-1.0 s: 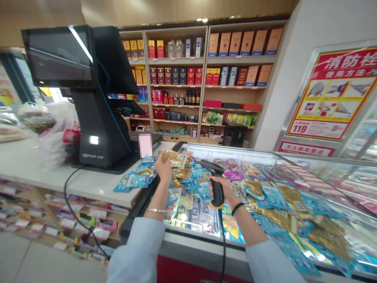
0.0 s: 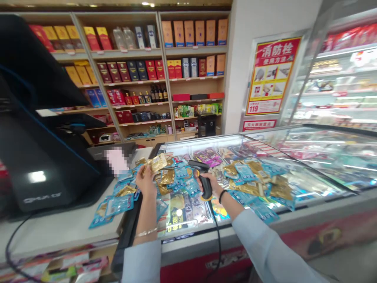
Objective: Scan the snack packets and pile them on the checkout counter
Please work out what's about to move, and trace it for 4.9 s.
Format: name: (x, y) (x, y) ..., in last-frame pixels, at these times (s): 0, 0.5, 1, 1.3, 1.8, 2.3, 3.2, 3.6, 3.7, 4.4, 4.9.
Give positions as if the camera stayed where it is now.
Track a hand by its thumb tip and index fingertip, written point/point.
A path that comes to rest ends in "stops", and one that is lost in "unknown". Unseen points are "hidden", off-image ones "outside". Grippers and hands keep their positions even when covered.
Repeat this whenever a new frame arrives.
black and yellow barcode scanner: (203, 175) (242, 167) (297, 176) (300, 179) (298, 180) (297, 176) (197, 174) (196, 175) (196, 176) (194, 180) (195, 180)
gold snack packet: (158, 163) (191, 161) (243, 171) (244, 171) (243, 174) (237, 170) stops
gold snack packet: hidden hidden hidden hidden (166, 178) (166, 178) (165, 175) (166, 177) (167, 178) (162, 171) (160, 171)
left hand: (149, 167)/(146, 167) (192, 164)/(184, 157) (242, 172)/(240, 166) (244, 174)/(239, 168) (245, 173)/(239, 167) (195, 161)/(193, 157) (169, 175)/(158, 176) (171, 180)/(161, 180) (171, 180)/(161, 180) (152, 172)/(149, 171) (150, 172)/(148, 171)
right hand: (201, 174)/(201, 181) (241, 167)/(238, 173) (295, 174)/(291, 178) (297, 176)/(291, 178) (297, 177)/(292, 179) (294, 175)/(286, 174) (194, 174)/(195, 175) (193, 175)/(193, 176) (192, 175)/(192, 176) stops

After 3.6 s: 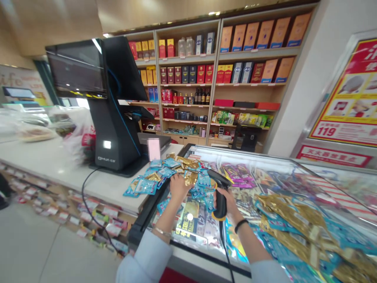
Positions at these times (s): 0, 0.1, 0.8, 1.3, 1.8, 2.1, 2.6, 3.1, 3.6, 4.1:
black and yellow barcode scanner: (220, 190) (220, 191) (216, 194) (217, 194) (217, 193) (219, 194) (223, 193) (221, 191) (234, 187) outside
gold snack packet: (188, 178) (189, 179) (186, 171) (185, 171) (185, 170) (186, 171) (188, 173) (185, 172) (192, 167) (245, 168)
left hand: (192, 183)/(183, 179) (192, 183)/(183, 179) (177, 169)/(176, 167) (176, 168)/(175, 167) (175, 169)/(175, 167) (176, 169)/(176, 167) (177, 171)/(176, 170) (178, 174)/(178, 172) (188, 172)/(186, 170) (247, 176)/(245, 174)
right hand: (216, 188)/(216, 189) (215, 188)/(215, 189) (213, 190)/(214, 194) (213, 191)/(213, 191) (213, 191)/(213, 192) (215, 190)/(213, 190) (219, 189)/(219, 191) (219, 188)/(218, 192) (235, 182)/(229, 185) outside/(376, 228)

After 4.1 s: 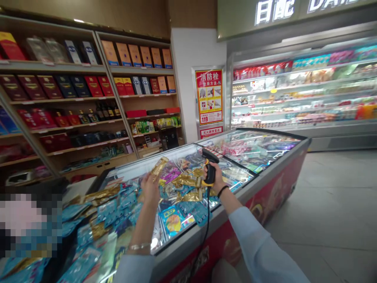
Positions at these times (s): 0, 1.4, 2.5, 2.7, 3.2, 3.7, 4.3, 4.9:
black and yellow barcode scanner: (210, 164) (220, 175) (223, 176) (227, 175) (208, 174) (149, 190) (138, 205) (141, 202)
gold snack packet: (158, 168) (190, 178) stops
blue snack packet: hidden hidden hidden hidden hidden (106, 212) (106, 212) (93, 204)
left hand: (156, 174)/(154, 173) (186, 181)/(183, 177) (179, 179)/(181, 180) (180, 178)/(182, 178) (134, 183)/(140, 181) (96, 200)/(90, 202) (113, 214)/(101, 217) (97, 209)/(94, 210)
right hand: (210, 163)/(207, 166) (219, 173)/(216, 175) (222, 173)/(219, 174) (227, 175)/(224, 175) (206, 174)/(204, 173) (146, 191)/(147, 196) (134, 203)/(133, 205) (136, 201)/(135, 204)

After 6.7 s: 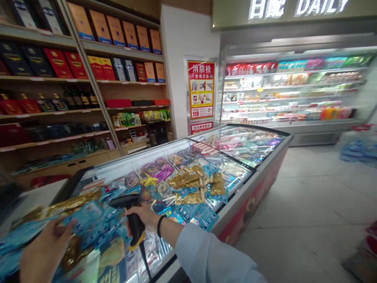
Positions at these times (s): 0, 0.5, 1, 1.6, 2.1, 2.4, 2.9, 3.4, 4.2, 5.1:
black and yellow barcode scanner: (132, 214) (160, 188) (214, 167) (222, 173) (221, 174) (222, 173) (220, 166) (138, 202) (130, 216) (126, 221)
blue snack packet: hidden hidden (177, 169) (186, 174) stops
blue snack packet: hidden hidden hidden hidden hidden hidden hidden (89, 224) (96, 218) (45, 221)
right hand: (124, 212)/(125, 216) (155, 187)/(156, 191) (211, 165)/(209, 166) (219, 171)/(218, 172) (219, 172)/(218, 173) (219, 172)/(218, 173) (216, 167)/(214, 166) (133, 206)/(136, 206) (122, 218)/(125, 215) (118, 225)/(121, 223)

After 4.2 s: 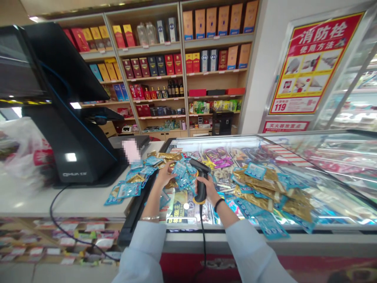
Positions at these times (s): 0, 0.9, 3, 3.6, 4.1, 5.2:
black and yellow barcode scanner: (201, 178) (199, 180) (306, 170) (328, 196) (326, 195) (332, 201)
blue snack packet: (179, 169) (161, 158) hidden (259, 172) stops
left hand: (176, 175)/(174, 162) (159, 164)/(157, 160) unknown
right hand: (197, 177)/(197, 176) (195, 179)/(195, 179) (302, 167)/(295, 167) (325, 193)/(316, 192) (323, 193)/(313, 191) (331, 198)/(322, 197)

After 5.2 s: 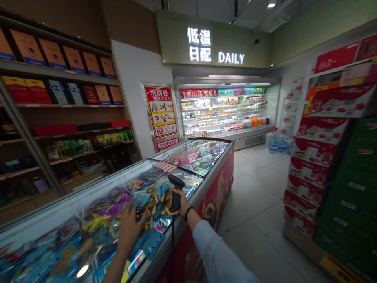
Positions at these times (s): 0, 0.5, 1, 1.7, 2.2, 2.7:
black and yellow barcode scanner: (176, 191) (179, 190) (163, 190) outside outside outside
left hand: (145, 210)/(141, 204) (138, 211)/(135, 206) (79, 239)/(80, 231) outside outside outside
right hand: (174, 190)/(173, 192) (176, 189)/(177, 193) (156, 190)/(154, 189) outside outside outside

